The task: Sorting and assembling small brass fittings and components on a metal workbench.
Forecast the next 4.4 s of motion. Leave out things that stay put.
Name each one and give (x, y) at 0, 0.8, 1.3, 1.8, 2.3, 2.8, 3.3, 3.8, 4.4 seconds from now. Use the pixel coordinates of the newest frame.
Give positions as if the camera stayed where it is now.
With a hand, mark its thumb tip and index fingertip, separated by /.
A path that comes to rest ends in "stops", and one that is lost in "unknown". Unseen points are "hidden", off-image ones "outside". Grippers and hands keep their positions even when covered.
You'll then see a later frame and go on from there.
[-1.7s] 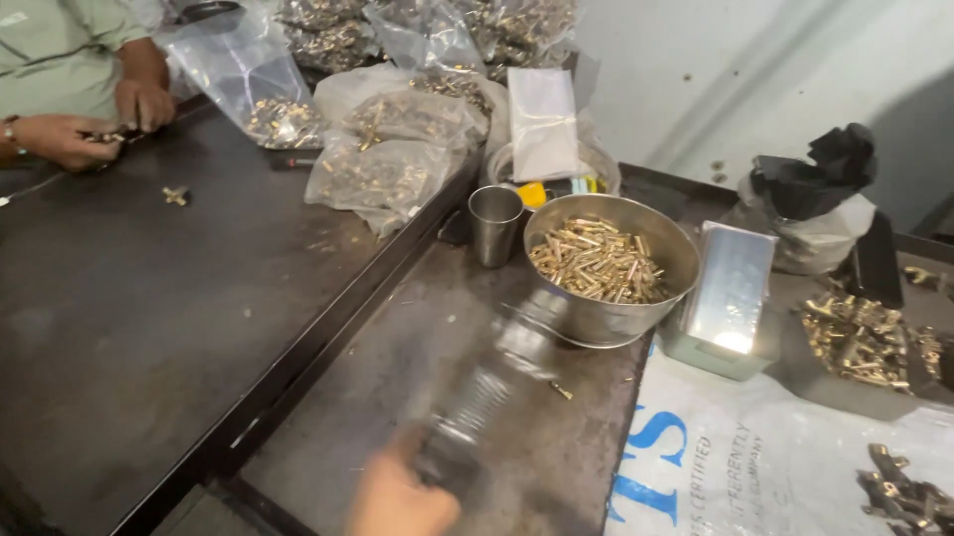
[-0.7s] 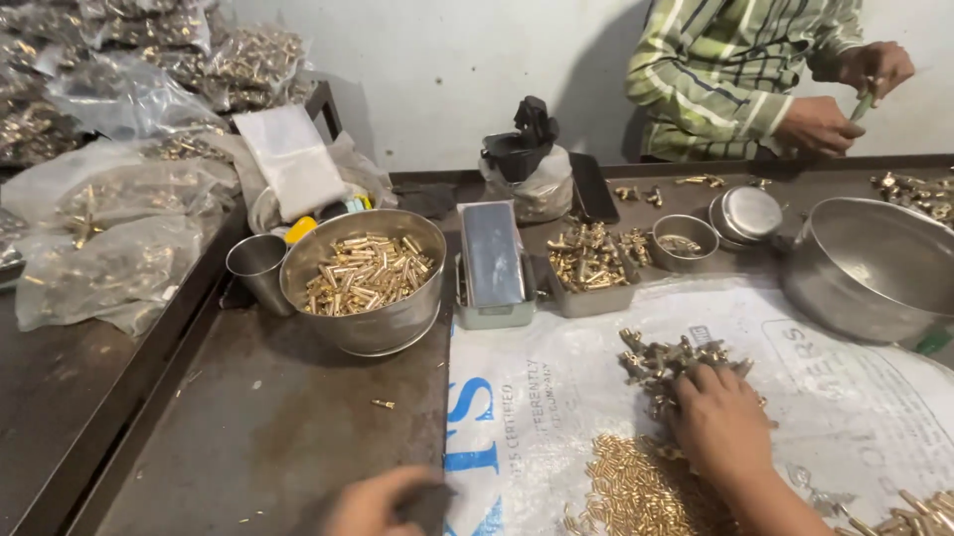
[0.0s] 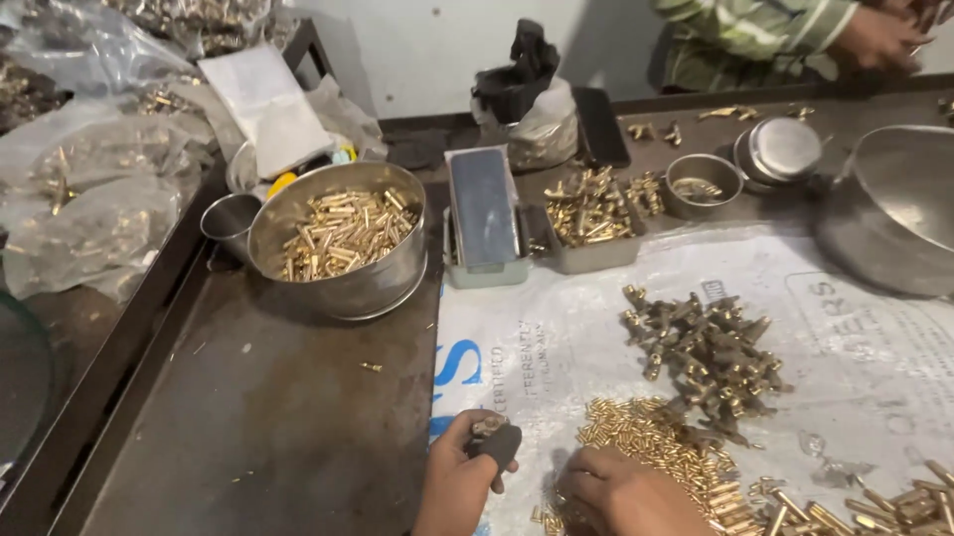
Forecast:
brass cross-shaped valve fitting: (486, 430) (581, 524) (512, 446) (581, 508) (573, 520) (515, 463) (519, 468) (521, 479) (530, 481)
left hand: (496, 449)/(503, 424) (586, 527)/(602, 511) (555, 458)/(563, 437) outside/(593, 503) (572, 530)/(586, 515) (500, 425)/(523, 456) (502, 424)/(527, 474) (506, 422)/(529, 464) (509, 449)/(528, 461)
right hand: (580, 519)/(562, 483) (619, 530)/(615, 516) (770, 484)/(767, 461) (615, 489)/(604, 479) (592, 514)/(585, 503) (568, 474)/(552, 455) (579, 466)/(566, 441) (572, 477)/(563, 464) (541, 480)/(541, 465)

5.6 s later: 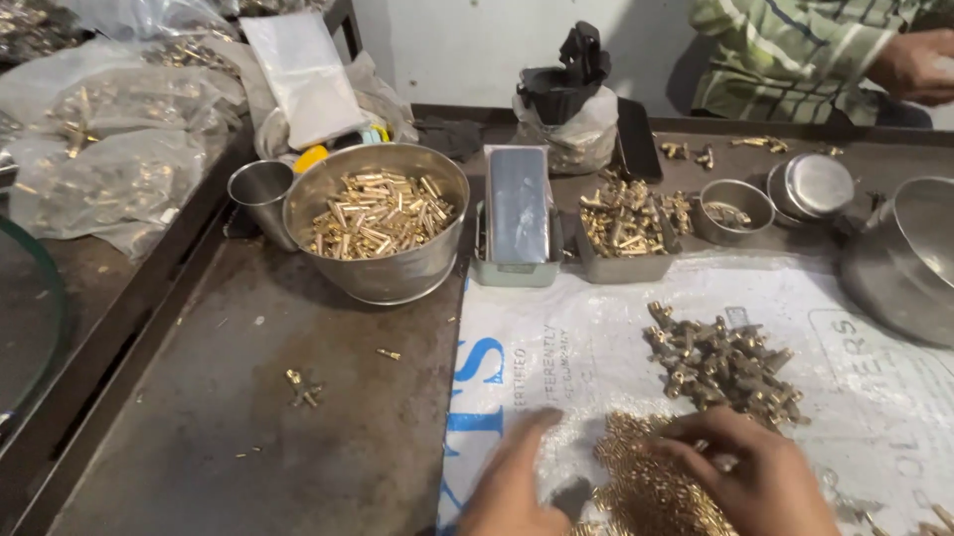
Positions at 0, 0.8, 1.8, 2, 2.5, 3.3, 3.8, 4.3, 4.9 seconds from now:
brass cross-shaped valve fitting: hidden (561, 476) (533, 440) (538, 451) (582, 491) (591, 508) (571, 509) (551, 496) (555, 517)
left hand: (543, 494)/(541, 411) (576, 504)/(578, 474) (537, 483)/(556, 443) (535, 481)/(557, 447) (572, 522)/(590, 486) outside/(609, 508) (577, 475)/(595, 486) (560, 446)/(571, 481) (560, 471)/(563, 475)
right hand: (666, 444)/(669, 424) (641, 502)/(642, 472) (753, 501)/(773, 501) (763, 535)/(771, 528) (620, 485)/(607, 470) (618, 499)/(609, 478) (637, 463)/(636, 422) (599, 482)/(603, 457) (583, 519)/(580, 496)

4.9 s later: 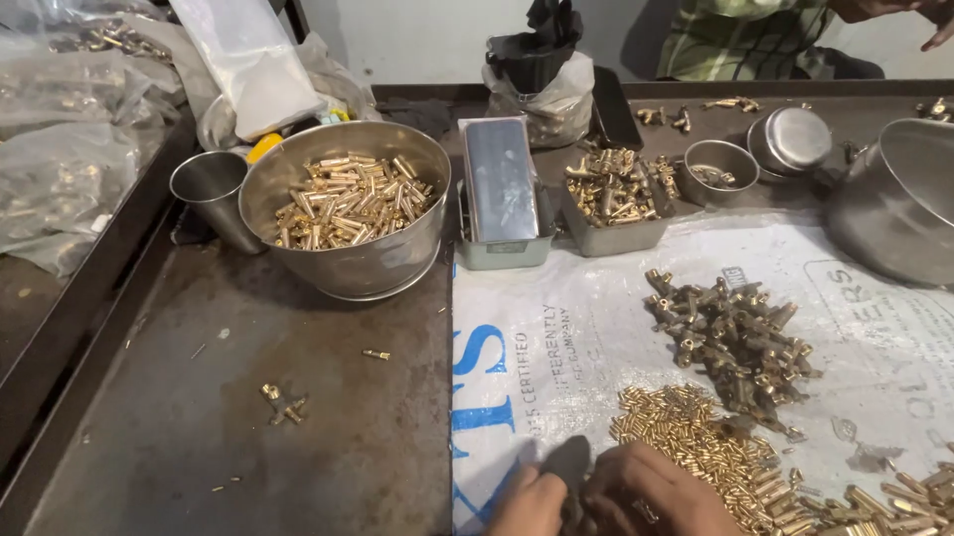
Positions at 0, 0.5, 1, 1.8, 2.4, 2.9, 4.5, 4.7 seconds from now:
brass cross-shaped valve fitting: (574, 509) hidden hidden hidden hidden hidden (275, 453) (275, 453)
brass cross-shaped valve fitting: hidden hidden (541, 435) (589, 485) (596, 494) (604, 512) outside (630, 521)
left hand: (573, 461)/(575, 464) (568, 471)/(588, 476) (571, 457)/(568, 436) (603, 510)/(605, 469) (592, 518)/(607, 469) (612, 535)/(622, 504) outside/(651, 523) (594, 486)/(611, 514)
right hand: (604, 507)/(598, 484) (725, 450)/(714, 413) (650, 516)/(635, 486) (676, 465)/(677, 438) (631, 506)/(619, 477) (623, 517)/(624, 502) (687, 532)/(670, 508) (673, 467)/(659, 434)

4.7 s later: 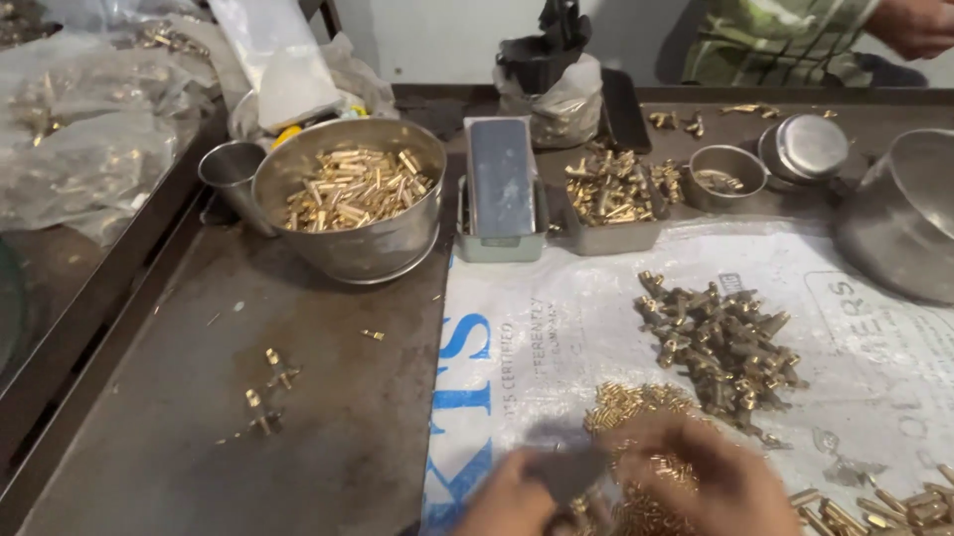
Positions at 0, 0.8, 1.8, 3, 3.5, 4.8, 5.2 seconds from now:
brass cross-shaped valve fitting: (587, 509) (517, 452) hidden hidden hidden hidden hidden
brass cross-shaped valve fitting: hidden hidden hidden (544, 449) (573, 482) (555, 461) (579, 500)
left hand: (555, 472)/(572, 501) (506, 403)/(529, 428) (555, 426)/(552, 455) (543, 474)/(560, 454) (570, 506)/(573, 464) (551, 495)/(576, 468) (572, 535)/(589, 490)
right hand: (636, 461)/(627, 428) (549, 464)/(552, 445) (590, 399)/(592, 382) (666, 417)/(644, 382) (605, 496)/(588, 465) (759, 429)/(754, 408) (609, 483)/(593, 467)

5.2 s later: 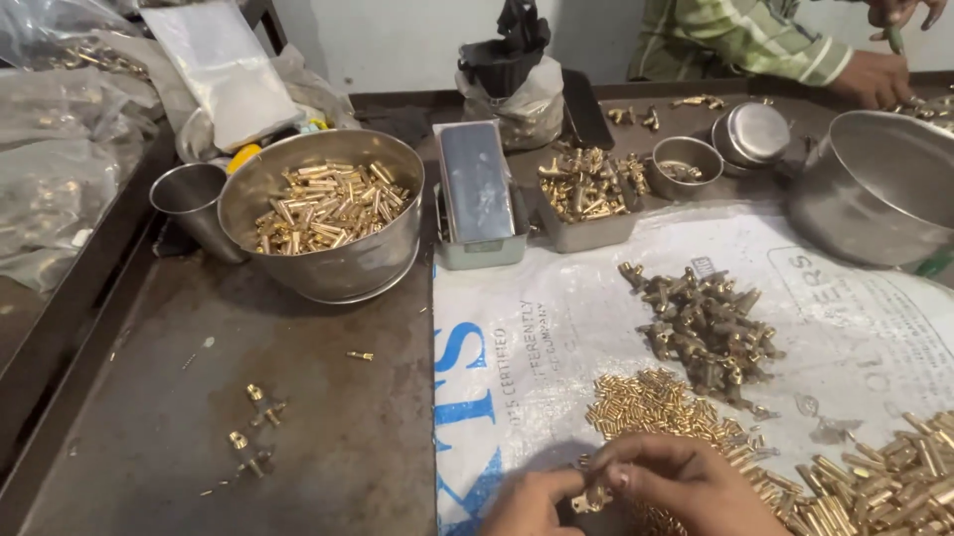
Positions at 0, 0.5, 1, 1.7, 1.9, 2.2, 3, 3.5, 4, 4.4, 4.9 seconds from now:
brass cross-shaped valve fitting: (590, 497) (578, 481) (584, 509) (564, 485) (556, 493) (552, 506) hidden hidden (299, 394) (258, 377) (258, 377)
left hand: (586, 533)/(597, 486) (588, 511)/(608, 481) (578, 481)/(595, 474) (553, 453)/(558, 445) (538, 470)/(544, 442) (544, 442)/(558, 453) (579, 467)/(585, 481) (559, 467)/(573, 428) (316, 414)/(303, 375) (626, 502)/(631, 478) (607, 519)/(617, 502)
right hand: (619, 476)/(601, 463) (596, 468)/(595, 467) (601, 482)/(579, 455) (608, 421)/(603, 399) (577, 495)/(573, 458) (574, 497)/(572, 465) (700, 382)/(706, 363) (630, 508)/(625, 485) (695, 454)/(678, 427) (655, 500)/(641, 483) (784, 436)/(782, 420)

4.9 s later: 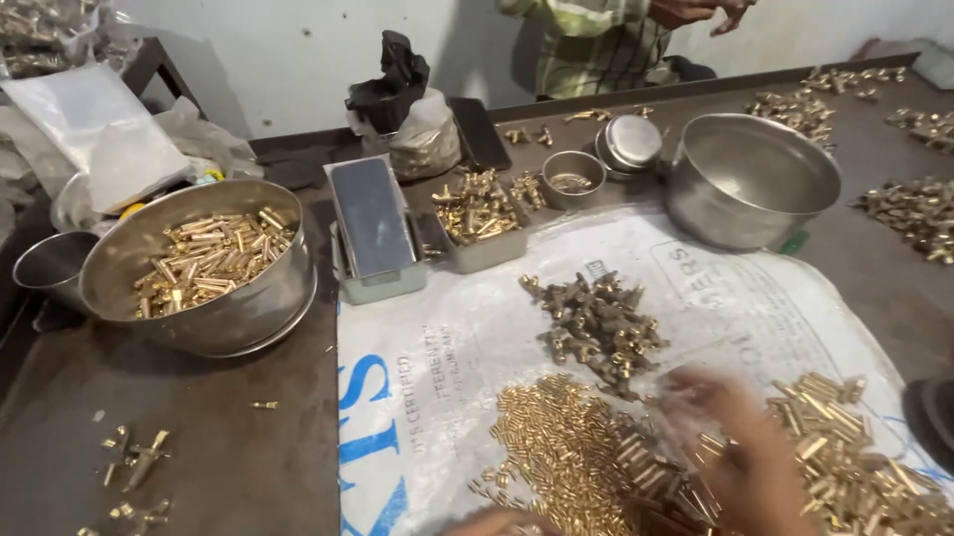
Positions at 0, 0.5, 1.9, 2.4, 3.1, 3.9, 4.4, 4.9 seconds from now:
brass cross-shaped valve fitting: (517, 515) (505, 518) (484, 486) (456, 453) (456, 461) (470, 478) (479, 479) hidden
left hand: outside/(532, 517) (530, 532)/(531, 505) (479, 437)/(492, 475) (448, 410)/(476, 447) (448, 423)/(476, 459) (456, 436)/(475, 454) (465, 448)/(482, 441) unknown
right hand: (666, 431)/(665, 415) (629, 443)/(612, 409) (519, 397)/(502, 382) (510, 440)/(496, 412) (511, 440)/(489, 408) (483, 459)/(486, 448) (489, 467)/(493, 456) (614, 271)/(611, 260)

